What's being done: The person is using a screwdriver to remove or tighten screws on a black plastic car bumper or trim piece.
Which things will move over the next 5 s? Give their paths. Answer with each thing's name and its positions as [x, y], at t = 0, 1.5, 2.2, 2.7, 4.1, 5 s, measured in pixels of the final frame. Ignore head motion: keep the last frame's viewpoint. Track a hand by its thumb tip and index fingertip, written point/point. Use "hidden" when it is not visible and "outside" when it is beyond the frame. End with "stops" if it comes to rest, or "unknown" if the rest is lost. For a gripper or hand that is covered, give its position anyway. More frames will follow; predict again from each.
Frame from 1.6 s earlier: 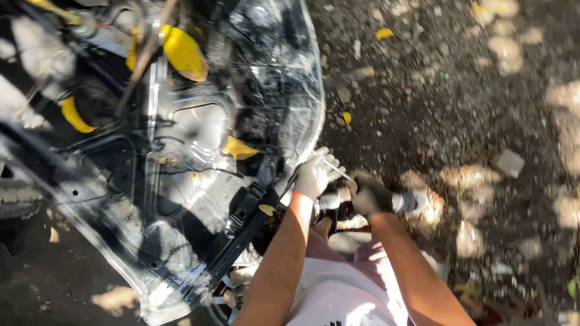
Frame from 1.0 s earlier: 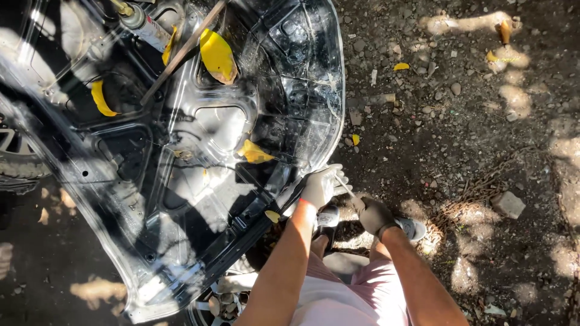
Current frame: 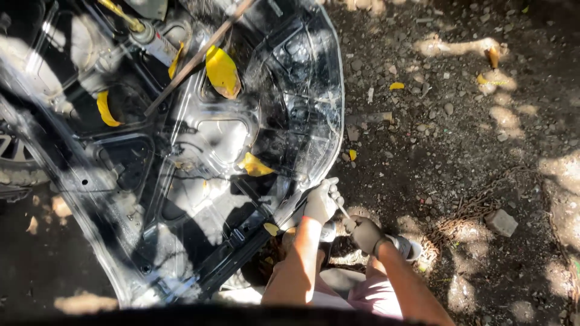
screwdriver with orange handle: [344, 214] [349, 211] [351, 209] [351, 213] [345, 213] [327, 217]
left hand: [331, 177]/[337, 177] [340, 204]/[343, 199] [332, 189]/[337, 179] [326, 189]/[334, 185] [325, 181]/[333, 182] [325, 181]/[329, 185]
right hand: [345, 222]/[342, 224] [352, 220]/[356, 219] [353, 210]/[357, 217] [354, 217]/[361, 222] [353, 220]/[352, 231] [325, 229]/[323, 230]

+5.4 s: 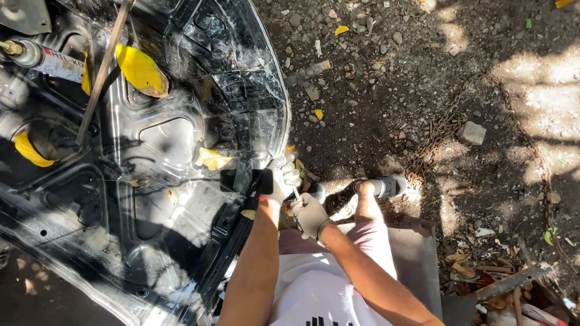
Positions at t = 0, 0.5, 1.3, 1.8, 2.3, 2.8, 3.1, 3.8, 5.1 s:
screwdriver with orange handle: [297, 196] [294, 199] [322, 178] [319, 180] [310, 194] [310, 189] [319, 181] [319, 181] [324, 174]
left hand: [285, 157]/[287, 162] [283, 158]/[290, 162] [290, 155]/[299, 153] [293, 153]/[298, 154] [291, 158]/[298, 158] [293, 159]/[300, 159] [292, 156]/[300, 155] [295, 160]/[301, 158] [295, 159]/[305, 155]
right hand: [294, 205]/[293, 207] [290, 205]/[293, 209] [325, 178]/[327, 191] [319, 183]/[325, 195] [308, 201]/[314, 206] [312, 201]/[316, 203] [322, 185]/[324, 192] [323, 186]/[325, 188] [327, 177]/[329, 176]

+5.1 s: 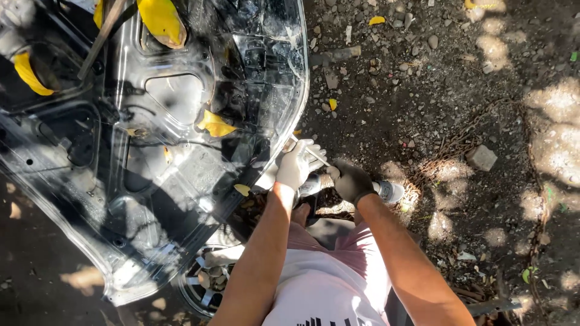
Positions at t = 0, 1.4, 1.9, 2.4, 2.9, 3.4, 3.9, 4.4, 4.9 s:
screwdriver with orange handle: [327, 165] [323, 159] [321, 165] [318, 165] [319, 165] [313, 171] [315, 171] [315, 171] [318, 166]
left hand: [302, 142]/[313, 141] [301, 141]/[310, 138] [293, 141]/[306, 140] [276, 139]/[292, 135] [277, 135]/[294, 133] [270, 132]/[295, 134] [274, 137]/[302, 133] [275, 137]/[302, 135] [280, 139]/[307, 138]
right hand: [330, 168]/[332, 167] [324, 161]/[332, 168] [323, 167]/[330, 175] [320, 171]/[330, 178] [320, 170]/[327, 176] [315, 176]/[319, 185] [317, 174]/[325, 181] [317, 175]/[324, 183] [324, 174]/[327, 177]

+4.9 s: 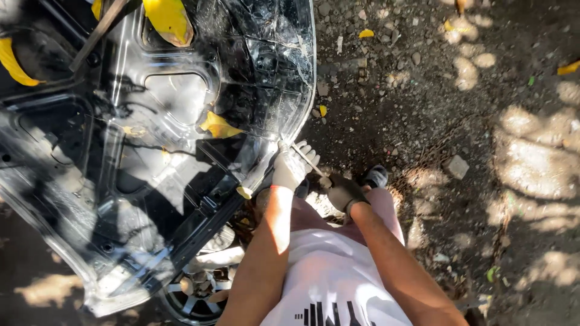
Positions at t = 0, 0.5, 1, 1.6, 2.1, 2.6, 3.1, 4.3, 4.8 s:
screwdriver with orange handle: [318, 172] [323, 174] [325, 171] [324, 166] [323, 168] [325, 169] [343, 184] [329, 170] [323, 167]
left hand: [282, 143]/[306, 144] [298, 145]/[313, 140] [294, 149]/[309, 150] [300, 144]/[315, 145] [299, 143]/[313, 143] [297, 146]/[312, 143] [320, 166]/[336, 167] [307, 143]/[317, 146] [300, 143]/[312, 152]
right hand: [324, 179]/[326, 183] [325, 172]/[333, 188] [330, 171]/[333, 173] [327, 167]/[335, 183] [323, 168]/[335, 184] [325, 170]/[336, 186] [347, 188]/[349, 196] [331, 167]/[336, 184] [339, 190]/[342, 189]

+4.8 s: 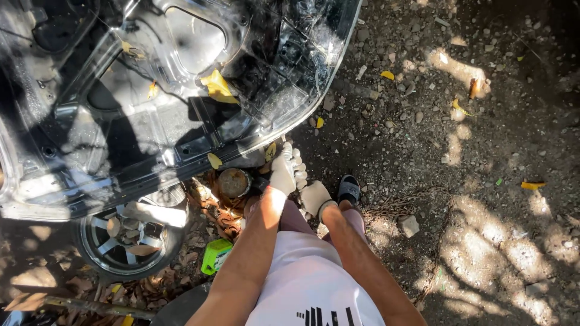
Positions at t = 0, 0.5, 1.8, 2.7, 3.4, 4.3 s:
screwdriver with orange handle: [298, 174] [304, 173] [304, 167] [301, 166] [310, 165] [300, 165]
left hand: [288, 142]/[294, 156] [290, 147]/[302, 158] [294, 146]/[307, 153] [291, 147]/[303, 156] [296, 146]/[312, 152] [265, 141]/[280, 134]
right hand: [302, 201]/[306, 201] [307, 187]/[308, 183] [307, 172]/[310, 182] [308, 182]/[302, 186] [315, 178]/[319, 187] [303, 172]/[310, 189]

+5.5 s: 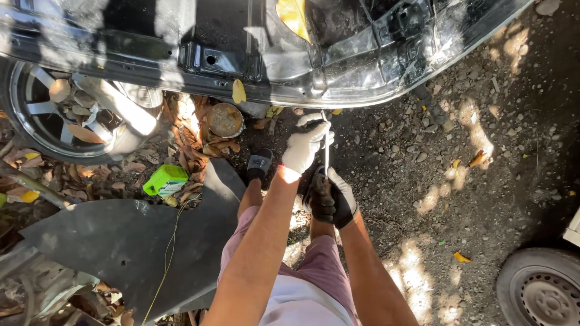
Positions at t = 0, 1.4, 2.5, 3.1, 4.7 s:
screwdriver with orange handle: [326, 161] [321, 155] [320, 161] [329, 145] [313, 154]
left hand: [324, 125]/[325, 122] [321, 120]/[330, 123] [336, 128]/[329, 128] [334, 140]/[338, 127] [320, 136]/[319, 142]
right hand: [332, 167]/[322, 188] [320, 166]/[308, 184] [293, 196]/[303, 167] [314, 155]/[317, 147] [304, 171]/[300, 183]

